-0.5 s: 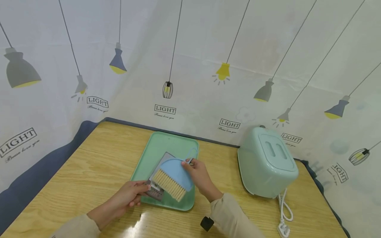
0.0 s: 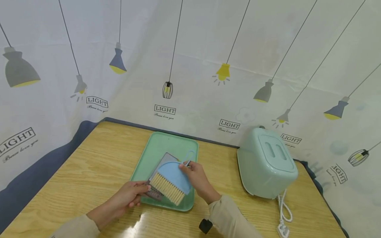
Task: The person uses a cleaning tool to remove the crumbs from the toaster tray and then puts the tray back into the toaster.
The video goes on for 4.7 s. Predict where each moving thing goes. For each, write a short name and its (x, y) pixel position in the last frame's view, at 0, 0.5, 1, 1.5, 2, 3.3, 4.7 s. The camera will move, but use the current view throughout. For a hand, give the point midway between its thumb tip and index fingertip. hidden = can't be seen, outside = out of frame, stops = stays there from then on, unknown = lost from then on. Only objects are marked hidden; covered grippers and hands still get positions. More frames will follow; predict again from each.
small blue hand brush: (172, 180) (170, 180) (172, 176) (176, 171) (180, 167) (184, 162) (191, 160)
left hand: (151, 181) (151, 182) (153, 184) (153, 184) (155, 186) (154, 188) (152, 182)
right hand: (182, 164) (179, 165) (183, 162) (187, 158) (189, 155) (192, 152) (199, 149)

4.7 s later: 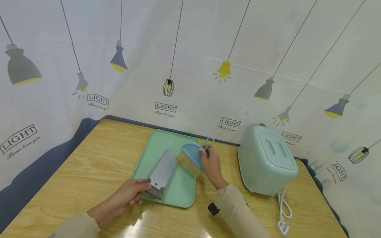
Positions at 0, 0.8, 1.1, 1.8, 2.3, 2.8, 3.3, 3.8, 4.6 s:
small blue hand brush: (192, 157) (185, 167) (181, 171) (177, 177) (176, 177) (183, 169) (184, 166) (187, 163) (192, 157)
right hand: (200, 147) (195, 155) (192, 158) (187, 162) (187, 161) (193, 157) (194, 155) (196, 154) (199, 153)

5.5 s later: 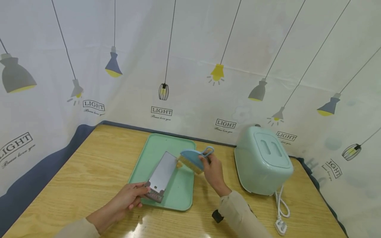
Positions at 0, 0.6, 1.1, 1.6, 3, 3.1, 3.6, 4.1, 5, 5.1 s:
metal crumb tray: (162, 176) (161, 175) (162, 175) (163, 176) (166, 177) (166, 177) (166, 178) (168, 177) (189, 182) (193, 183)
small blue hand brush: (193, 159) (198, 159) (210, 159) (216, 162) (216, 186) (215, 187) (215, 188) (216, 188) (220, 187) (220, 187)
left hand: (153, 183) (151, 181) (152, 182) (153, 183) (156, 185) (156, 185) (155, 185) (158, 184) (179, 191) (182, 192)
right hand: (200, 154) (206, 154) (217, 153) (221, 159) (220, 189) (219, 190) (217, 194) (221, 189) (254, 158) (260, 156)

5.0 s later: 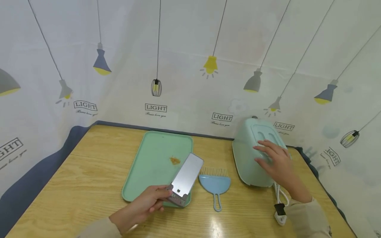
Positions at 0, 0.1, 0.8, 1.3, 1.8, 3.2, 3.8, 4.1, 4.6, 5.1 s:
metal crumb tray: (186, 179) (190, 180) (222, 194) (238, 208) (247, 214) (257, 211) (260, 211) (261, 211) (261, 205) (262, 203)
left hand: (176, 188) (179, 189) (209, 201) (223, 214) (231, 222) (250, 221) (253, 222) (255, 220) (256, 213) (258, 211)
right hand: (251, 151) (257, 149) (265, 152) stops

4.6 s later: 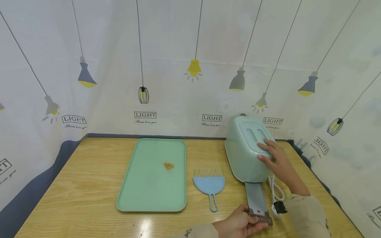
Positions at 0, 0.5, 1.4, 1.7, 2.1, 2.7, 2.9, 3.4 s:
metal crumb tray: (257, 201) (257, 199) (256, 188) (254, 185) (254, 184) (253, 182) hidden hidden
left hand: (252, 210) (254, 208) (252, 190) (249, 184) (250, 182) (247, 178) stops

